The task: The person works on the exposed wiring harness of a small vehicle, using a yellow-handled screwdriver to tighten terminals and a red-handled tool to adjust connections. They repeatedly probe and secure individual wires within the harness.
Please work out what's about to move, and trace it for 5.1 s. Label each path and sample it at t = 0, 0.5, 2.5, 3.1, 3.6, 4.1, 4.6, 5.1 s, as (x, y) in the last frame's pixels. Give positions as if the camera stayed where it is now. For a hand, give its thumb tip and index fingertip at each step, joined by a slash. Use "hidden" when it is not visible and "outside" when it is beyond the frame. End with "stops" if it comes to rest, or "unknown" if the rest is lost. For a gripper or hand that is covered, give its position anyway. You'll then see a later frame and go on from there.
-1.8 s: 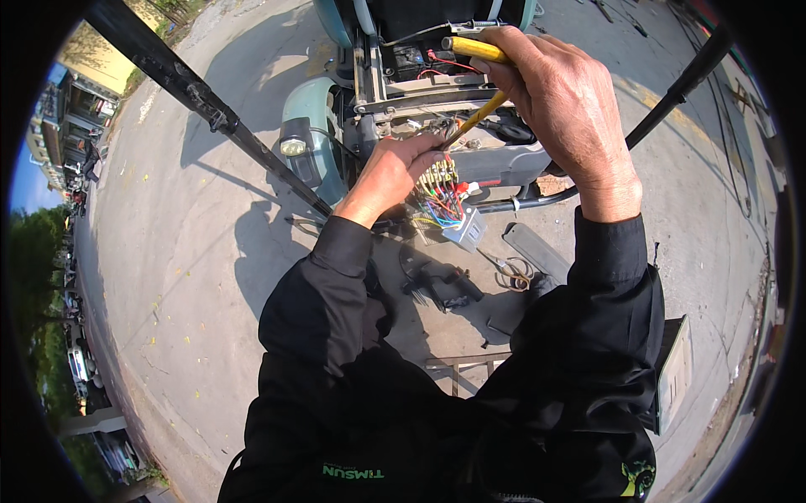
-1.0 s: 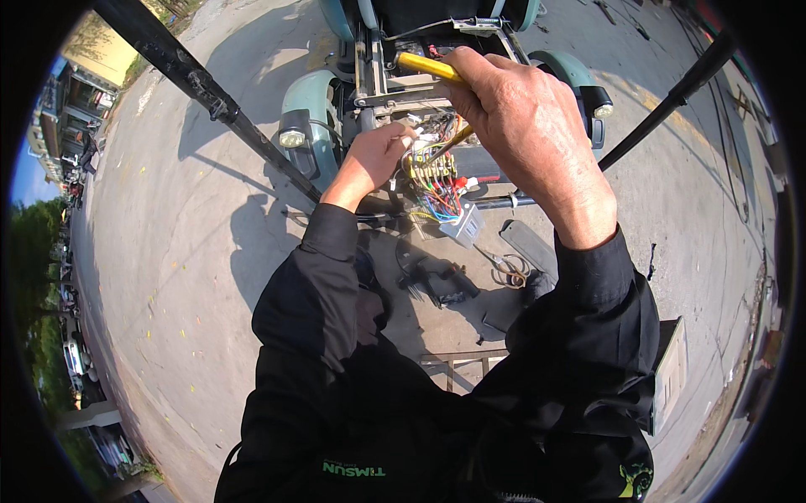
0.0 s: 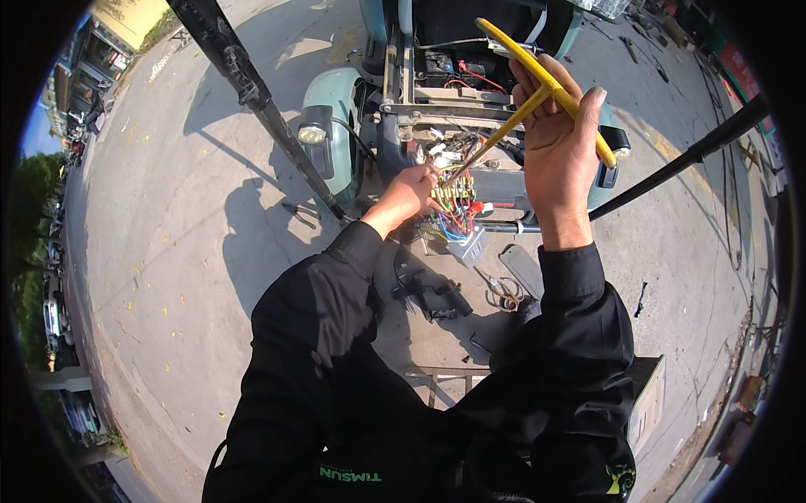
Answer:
yellow T-handle socket wrench: (514, 122) (512, 160) (482, 163) (504, 117) (476, 125) (482, 112) (486, 112) (499, 120)
left hand: (435, 174)/(440, 174) (427, 177)/(433, 163) (436, 171)/(434, 180) (425, 165)/(424, 152) (454, 161)/(455, 147) (450, 162)/(453, 149) (454, 154)/(456, 138) (450, 174)/(441, 157)
right hand: (590, 94)/(537, 66) (518, 127)/(514, 96) (495, 103)/(522, 119) (560, 81)/(505, 49) (479, 136)/(470, 101) (458, 124)/(459, 108) (456, 132)/(464, 119) (470, 127)/(484, 120)

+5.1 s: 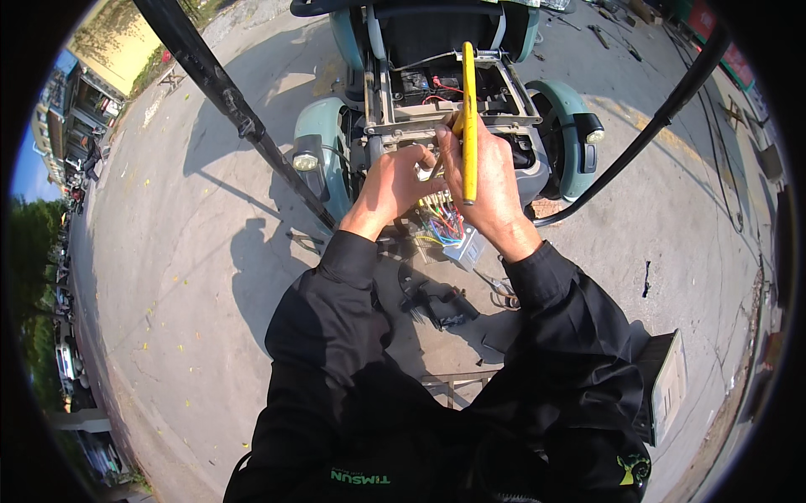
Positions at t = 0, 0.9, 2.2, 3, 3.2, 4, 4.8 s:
yellow T-handle socket wrench: (465, 123) (497, 124) (506, 132) (516, 136) (500, 149) (483, 140) (487, 145)
left hand: (434, 181)/(424, 168) (418, 194)/(416, 182) (411, 170)/(421, 168) (427, 168)/(440, 159) (420, 166)/(431, 156) (457, 179)/(447, 164) (455, 171)/(460, 151)
right hand: (440, 134)/(452, 126) (478, 122)/(481, 119) (491, 125)/(491, 127) (495, 128)/(498, 130) (501, 129)/(502, 136) (465, 145)/(464, 133) (456, 143)/(467, 129)

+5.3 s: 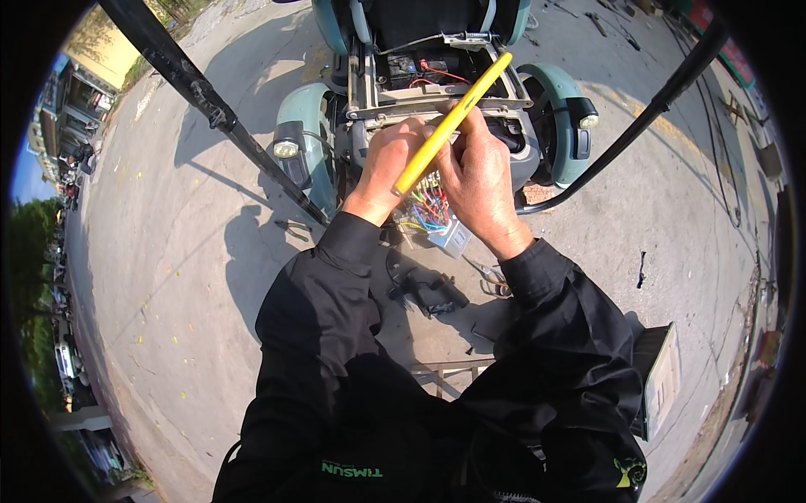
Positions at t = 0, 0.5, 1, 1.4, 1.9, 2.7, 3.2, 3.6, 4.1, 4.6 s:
yellow T-handle socket wrench: (450, 127) (472, 125) (499, 140) (516, 149) (516, 145) (506, 139) (509, 137) (506, 138) (467, 123) (474, 116)
left hand: (440, 155)/(436, 137) (432, 164)/(429, 147) (410, 185)/(410, 170) (407, 182)/(408, 171) (402, 161)/(401, 161) (396, 147)/(411, 147) (400, 149)/(411, 148) (399, 152)/(410, 150) (439, 162)/(448, 144) (445, 157)/(447, 136)
right hand: (435, 132)/(444, 111) (445, 135)/(449, 121) (483, 136)/(477, 139) (505, 140)/(496, 143) (527, 130)/(518, 133) (491, 137)/(489, 137) (496, 133)/(494, 134) (491, 135)/(489, 136) (446, 140)/(437, 125) (443, 119)/(450, 107)

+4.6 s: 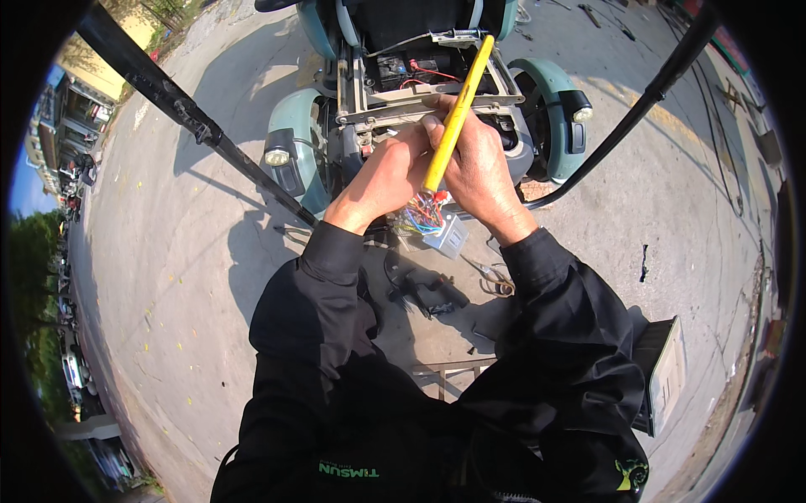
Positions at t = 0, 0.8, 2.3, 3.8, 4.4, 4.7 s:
yellow T-handle socket wrench: (458, 116) (441, 109) (520, 142) (477, 336) stops
left hand: (434, 159)/(434, 137) (431, 154)/(430, 133) (407, 181)/(404, 173) (458, 273)/(461, 275) (462, 255)/(472, 265) (488, 281)/(488, 286)
right hand: (427, 121)/(435, 107) (424, 125)/(433, 105) (533, 118)/(522, 127) (472, 310)/(476, 303) stops

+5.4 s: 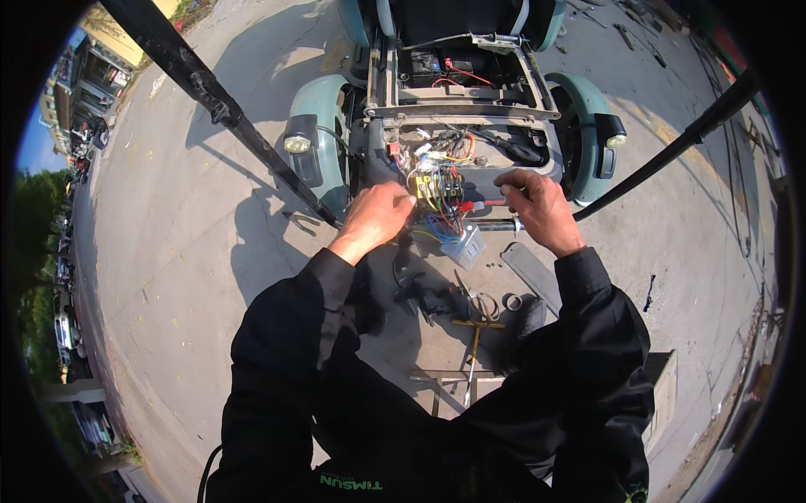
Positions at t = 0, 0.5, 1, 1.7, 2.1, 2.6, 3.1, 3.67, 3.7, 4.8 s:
left hand: (412, 200)/(404, 204) (435, 204)/(435, 210) (429, 205)/(431, 209) (419, 213)/(415, 201) (425, 197)/(417, 189) (424, 193)/(418, 181) (428, 197)/(427, 180) stops
right hand: (505, 193)/(502, 189) (465, 177)/(464, 175) (446, 216)/(448, 211) (449, 190)/(436, 175) (446, 182)/(438, 172) (449, 172)/(447, 168) (447, 171)/(444, 166) (441, 175)/(439, 174) (440, 176)/(438, 175) (452, 171)/(445, 168)

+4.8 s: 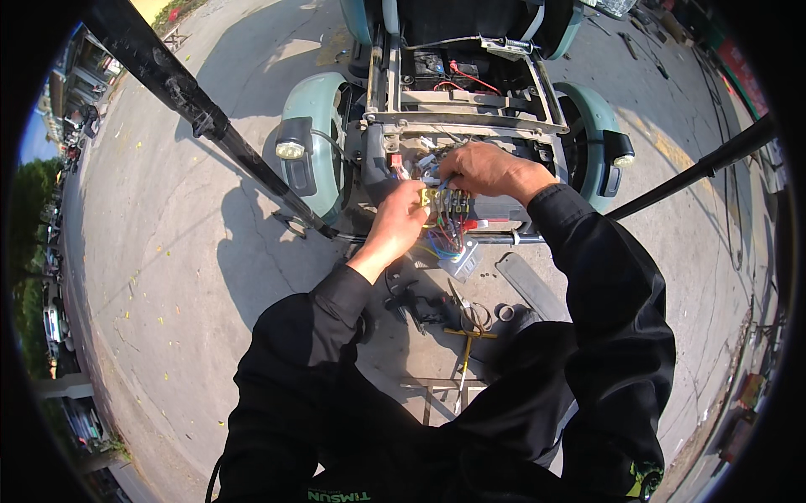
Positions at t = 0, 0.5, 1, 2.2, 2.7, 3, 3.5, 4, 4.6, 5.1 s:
right hand: (455, 184)/(446, 180) (454, 187)/(451, 190) (452, 190)/(445, 191) (454, 192)/(448, 189) (452, 178)/(451, 181) (464, 161)/(469, 157) (456, 223)/(458, 223) (444, 223)/(449, 227) (441, 218)/(440, 219) (449, 224)/(454, 225)

